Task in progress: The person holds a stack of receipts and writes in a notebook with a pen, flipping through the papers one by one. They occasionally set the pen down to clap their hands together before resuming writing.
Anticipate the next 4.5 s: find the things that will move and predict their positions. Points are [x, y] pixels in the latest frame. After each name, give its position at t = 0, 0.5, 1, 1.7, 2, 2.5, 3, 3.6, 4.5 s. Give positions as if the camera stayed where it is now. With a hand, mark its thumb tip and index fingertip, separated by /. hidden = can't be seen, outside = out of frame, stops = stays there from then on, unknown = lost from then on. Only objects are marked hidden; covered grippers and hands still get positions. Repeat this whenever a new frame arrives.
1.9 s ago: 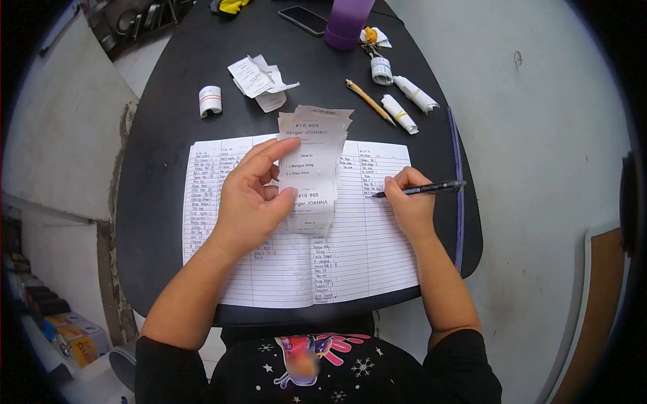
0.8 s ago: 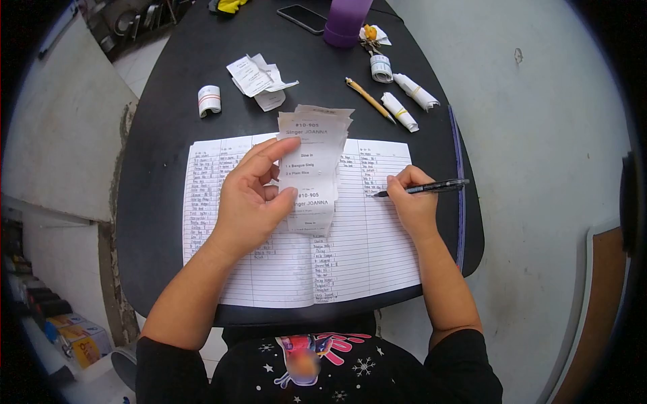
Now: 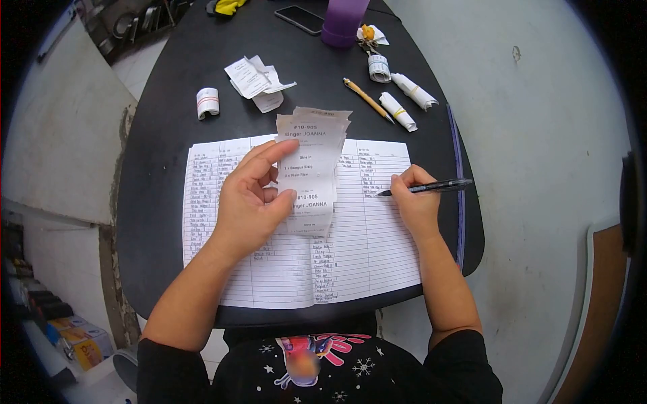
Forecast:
black pen: [426, 188] [425, 188] [427, 188] [429, 187] [432, 184] [361, 197] [368, 195] [431, 159] [307, 32]
stack of receipts: [310, 173] [311, 174] [311, 174] [311, 174] [311, 174] [280, 149] [281, 152] [297, 171] [301, 185]
receipt printed JOANNA: [306, 172] [307, 173] [307, 173] [307, 173] [307, 174] [282, 150] [289, 145] [327, 143] [246, 39]
left hand: [292, 196]/[297, 145] [291, 195]/[298, 145] [293, 197]/[298, 145] [295, 196]/[300, 146] [293, 198]/[298, 145] [274, 172]/[259, 123] [268, 165]/[262, 125] [280, 175]/[279, 155] [280, 192]/[292, 176]

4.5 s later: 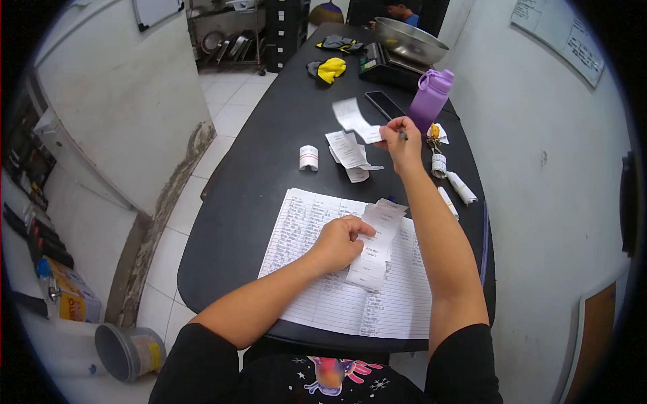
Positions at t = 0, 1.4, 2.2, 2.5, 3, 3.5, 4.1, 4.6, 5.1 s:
black pen: [400, 131] [418, 264] [417, 265] [417, 265] [416, 266] [415, 267] [415, 266] [426, 259] [462, 256]
stack of receipts: [375, 243] [387, 229] [386, 229] [386, 229] [385, 229] [384, 228] [384, 227] [376, 229] [369, 229]
receipt printed JOANNA: [357, 121] [356, 149] stops
receipt printed Table 2: [374, 245] [386, 231] [385, 230] [385, 230] [384, 230] [383, 229] [384, 229] [376, 230] [369, 228]
left hand: [359, 244]/[370, 236] [372, 243]/[378, 212] [375, 238]/[380, 212] [374, 238]/[379, 212] [374, 238]/[378, 212] [374, 238]/[378, 210] [375, 243]/[379, 209] [365, 239]/[368, 208] [356, 235]/[364, 207]
right hand: [379, 127]/[385, 127] [393, 258]/[406, 249] [393, 258]/[405, 249] [393, 259]/[404, 250] [392, 259]/[404, 251] [391, 258]/[403, 251] [391, 258]/[403, 251] [401, 247]/[411, 239] [450, 236]/[446, 249]

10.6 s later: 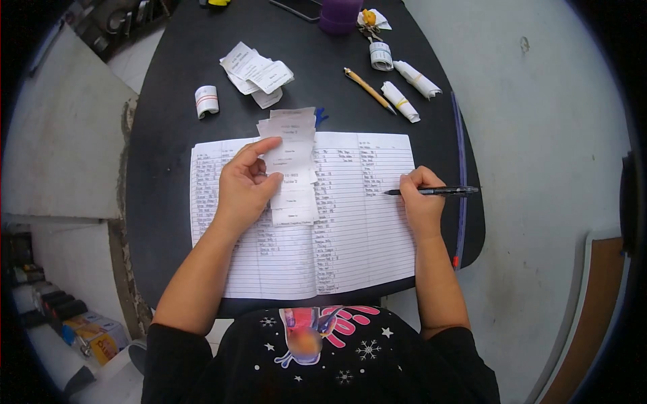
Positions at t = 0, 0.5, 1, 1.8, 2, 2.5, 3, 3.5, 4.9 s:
black pen: [432, 191] [428, 193] [429, 192] [416, 195] [416, 194] [417, 194] [418, 196] [420, 195] [424, 197]
right hand: [400, 179]/[409, 192] [397, 178]/[407, 193] [395, 178]/[407, 189] [384, 183]/[393, 197] [383, 183]/[393, 197] [384, 183]/[394, 197] [386, 183]/[396, 197] [388, 182]/[397, 197] [394, 183]/[404, 198]

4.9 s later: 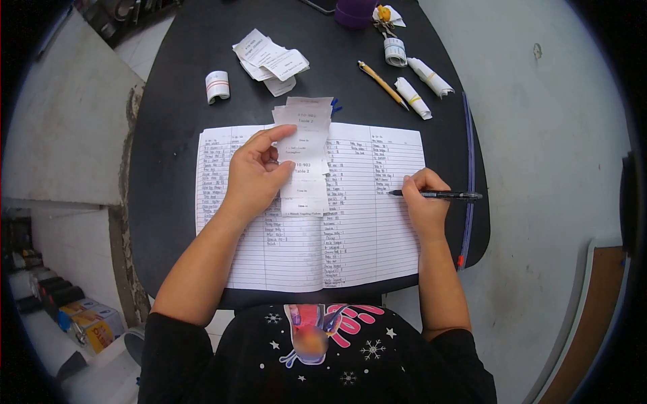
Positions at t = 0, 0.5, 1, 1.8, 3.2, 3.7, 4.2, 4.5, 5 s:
black pen: [435, 194] [444, 190] [350, 175] [343, 182] [367, 177] [411, 150] [438, 140] [317, 60] [365, 94]
stack of receipts: [303, 158] [304, 155] [297, 148] [281, 140] [291, 146] [287, 162] [294, 160] [297, 161] [308, 158]
receipt printed Table 2: [303, 156] [305, 153] [301, 148] [288, 138] [306, 127] [337, 114] [387, 67] [271, 7] [263, 49]
left hand: [290, 168]/[291, 130] [293, 166]/[292, 128] [291, 164]/[288, 125] [254, 137]/[274, 115] [274, 163]/[282, 116] [284, 157]/[261, 112] [286, 161]/[279, 149] [291, 160]/[291, 149] [295, 180]/[306, 137]
right hand: [406, 178]/[414, 194] [419, 165]/[418, 178] [314, 174]/[316, 143] [307, 195]/[305, 159] [325, 155]/[333, 155] [371, 114]/[371, 123] [394, 87]/[395, 82] [291, 36]/[292, 29] [306, 77]/[313, 50]

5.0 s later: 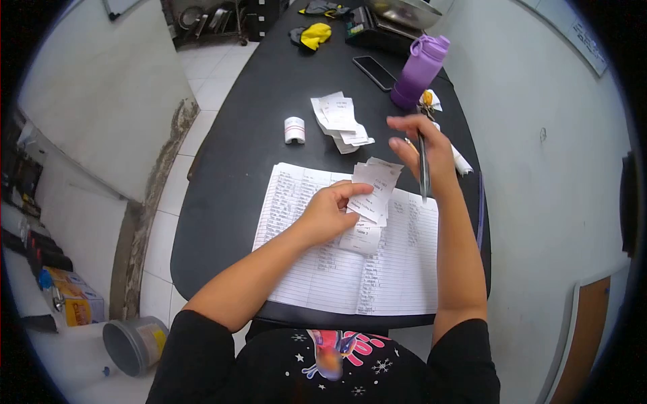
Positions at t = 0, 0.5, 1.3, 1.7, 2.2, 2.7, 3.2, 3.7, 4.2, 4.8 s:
black pen: [423, 167] [403, 245] [450, 233] [450, 249] stops
left hand: [357, 220]/[371, 190] [367, 226]/[378, 191] [353, 214]/[367, 198] stops
right hand: [389, 148]/[395, 130] [385, 236]/[394, 230] [441, 219]/[435, 229] [427, 235]/[432, 247] stops

